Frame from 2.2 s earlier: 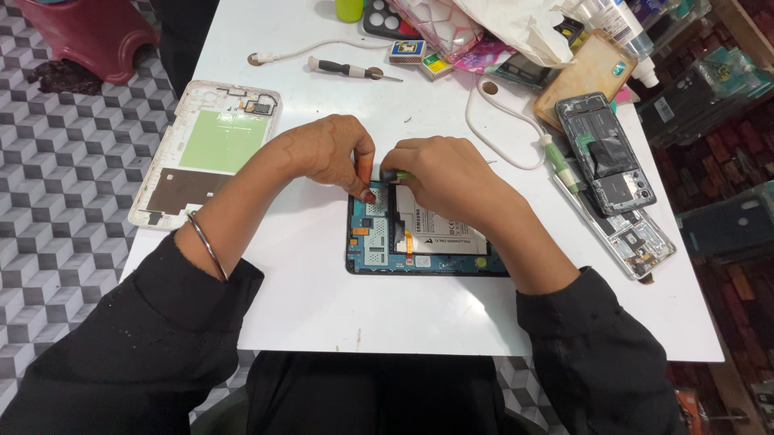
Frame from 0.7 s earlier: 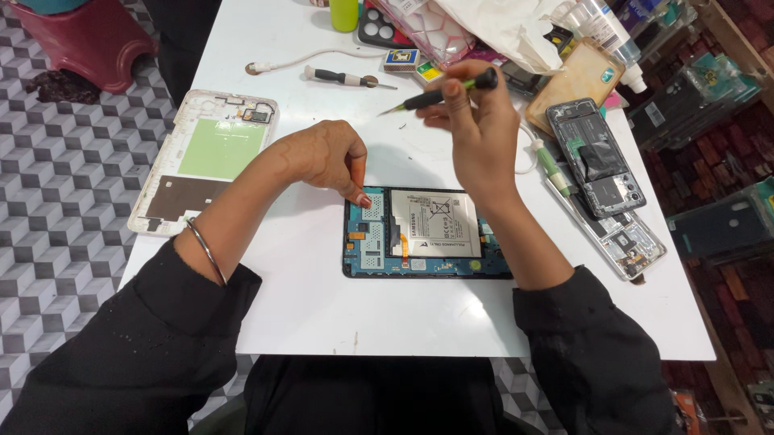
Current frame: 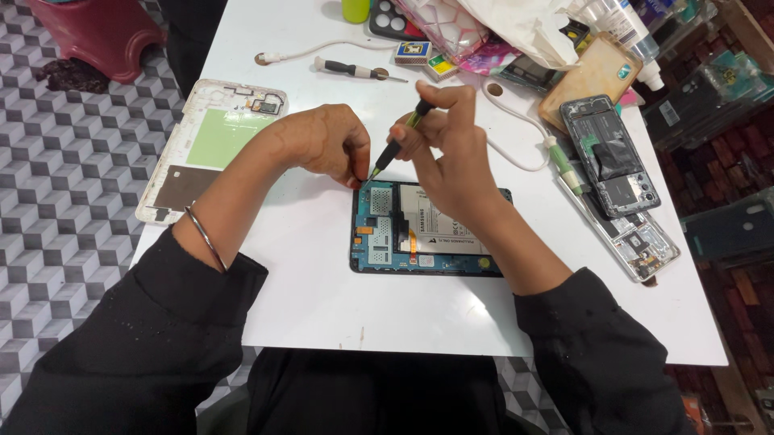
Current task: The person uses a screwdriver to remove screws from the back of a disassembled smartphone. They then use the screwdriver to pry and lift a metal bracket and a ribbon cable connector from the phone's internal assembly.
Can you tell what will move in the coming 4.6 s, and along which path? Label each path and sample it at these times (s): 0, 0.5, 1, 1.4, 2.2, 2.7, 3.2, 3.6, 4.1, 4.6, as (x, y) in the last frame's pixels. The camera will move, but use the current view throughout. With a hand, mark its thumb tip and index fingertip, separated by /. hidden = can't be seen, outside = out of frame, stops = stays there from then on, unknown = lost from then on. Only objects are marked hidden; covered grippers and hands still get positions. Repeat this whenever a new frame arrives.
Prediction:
green and black precision screwdriver: (397, 144) (391, 150) (369, 158) (358, 165) (364, 160) (355, 175) (361, 165) (363, 176) (362, 172) (371, 168)
left hand: (349, 184)/(359, 178) (350, 183)/(357, 179) (350, 187)/(355, 175) (354, 186)/(341, 173) (345, 227)/(357, 188) (353, 208)/(356, 184) (351, 216)/(351, 188) (347, 211)/(346, 176) (350, 213)/(345, 187) (356, 208)/(345, 191)
right hand: (397, 126)/(425, 94) (389, 139)/(412, 107) (363, 160)/(367, 117) (358, 166)/(359, 128) (360, 166)/(371, 133) (338, 192)/(349, 156) (368, 168)/(371, 139) (355, 194)/(373, 157) (366, 186)/(367, 148) (375, 173)/(386, 129)

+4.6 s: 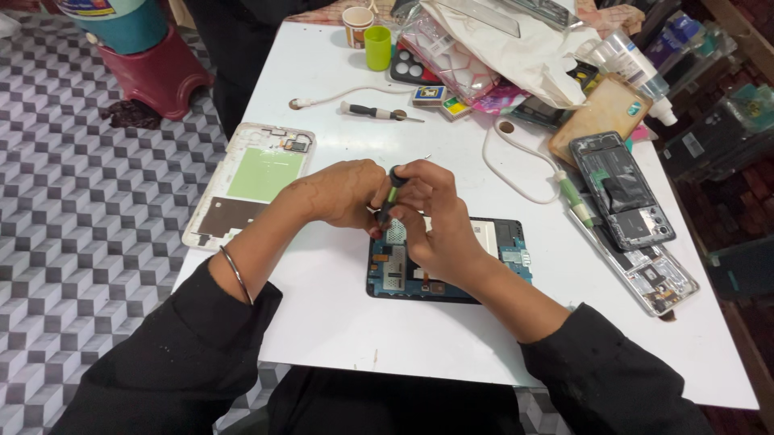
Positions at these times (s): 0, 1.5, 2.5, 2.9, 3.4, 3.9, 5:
green and black precision screwdriver: (389, 201) (412, 179) (409, 185) (400, 194) (400, 192) (399, 193) (392, 195)
left hand: (376, 237)/(366, 221) (371, 232)/(379, 232) (364, 227)/(374, 226) (368, 233)/(373, 222) (368, 234)/(374, 225) (368, 240)/(378, 227) (367, 252)/(373, 226)
right hand: (393, 205)/(404, 166) (417, 189)/(436, 142) (414, 194)/(433, 150) (405, 201)/(422, 159) (403, 199)/(422, 159) (404, 201)/(419, 159) (385, 210)/(407, 167)

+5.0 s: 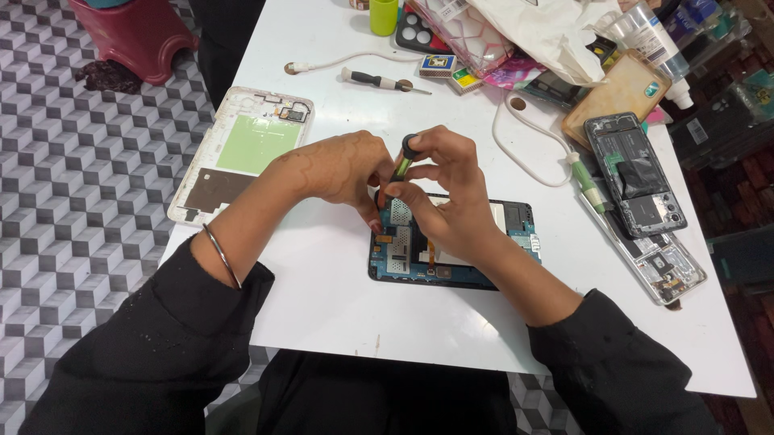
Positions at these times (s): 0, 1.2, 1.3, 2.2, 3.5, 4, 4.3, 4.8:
green and black precision screwdriver: (400, 170) (395, 176) (399, 176) (463, 125) (461, 124) (445, 147) (418, 143) (441, 118)
left hand: (369, 231)/(376, 204) (373, 229)/(377, 202) (375, 223)/(378, 202) (371, 178)/(378, 181) (352, 150)/(359, 152) (352, 142)/(356, 137) (349, 125)/(355, 120) (334, 79)/(347, 74)
right hand: (391, 187)/(418, 141) (402, 186)/(410, 149) (404, 185)/(417, 144) (457, 138)/(505, 96) (447, 150)/(449, 107) (439, 154)/(447, 152) (416, 151)/(426, 145) (427, 118)/(428, 113)

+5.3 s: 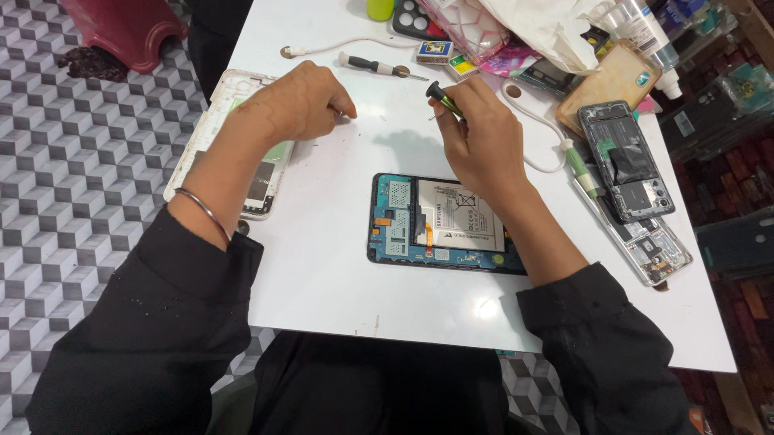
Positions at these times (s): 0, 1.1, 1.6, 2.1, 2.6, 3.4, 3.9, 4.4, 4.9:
green and black precision screwdriver: (451, 105) (449, 113) (451, 112) (453, 114) (476, 91) (469, 98) (464, 94) (455, 99) (447, 96)
left hand: (323, 115)/(350, 113) (347, 114)/(355, 108) (339, 103)/(348, 100) (350, 123)/(359, 119) (359, 116)/(368, 112) (364, 122)/(370, 120) (369, 117)/(379, 115) (404, 164)/(401, 145) (405, 171)/(413, 165)
right hand: (437, 106)/(439, 106) (437, 114)/(438, 113) (439, 113)/(440, 112) (439, 113)/(442, 112) (457, 94)/(460, 99) (449, 108)/(474, 68) (444, 105)/(498, 40) (429, 119)/(498, 58) (412, 128)/(491, 46)

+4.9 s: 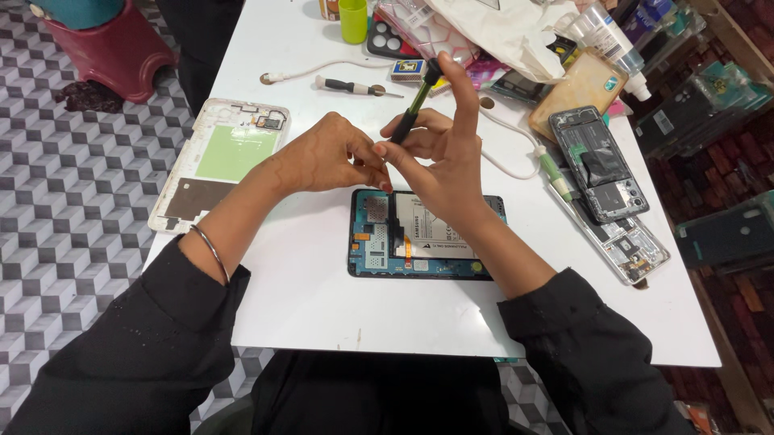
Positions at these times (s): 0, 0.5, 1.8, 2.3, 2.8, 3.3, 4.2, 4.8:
green and black precision screwdriver: (411, 114) (442, 102) (446, 101) (376, 178) (354, 198) (355, 198) (336, 224) (344, 212)
left hand: (380, 186)/(388, 179) (384, 159)/(395, 163) (381, 160)/(389, 161) (361, 204)/(359, 193) (361, 201)/(371, 195) (357, 203)/(374, 196) (329, 247)/(348, 235) (338, 258)/(353, 239)
right hand: (382, 144)/(446, 65) (414, 121)/(490, 61) (410, 129)/(504, 58) (364, 212)/(389, 118) (349, 233)/(358, 148) (349, 236)/(358, 148) (341, 251)/(323, 191) (347, 230)/(342, 178)

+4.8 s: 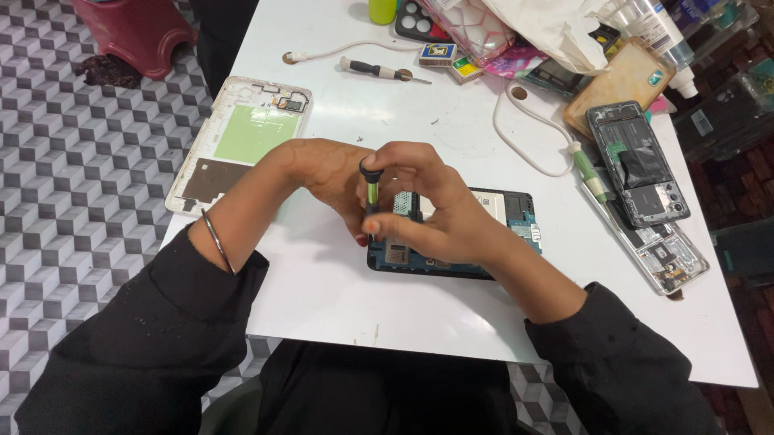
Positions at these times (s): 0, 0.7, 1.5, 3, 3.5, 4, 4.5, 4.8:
green and black precision screwdriver: (373, 199) (383, 190) (412, 158) (512, 76) stops
left hand: (359, 246)/(375, 227) (360, 250)/(379, 239) (368, 245)/(372, 234) (363, 177)/(369, 180) (350, 129)/(358, 132) (364, 263)/(382, 255) (367, 260)/(373, 254) (372, 249)/(377, 246)
right hand: (373, 218)/(374, 163) (393, 197)/(396, 142) (412, 166)/(449, 113) (515, 75)/(588, 18) (506, 76)/(574, 27) (511, 71)/(579, 16) (513, 73)/(578, 21) (512, 73)/(576, 23)

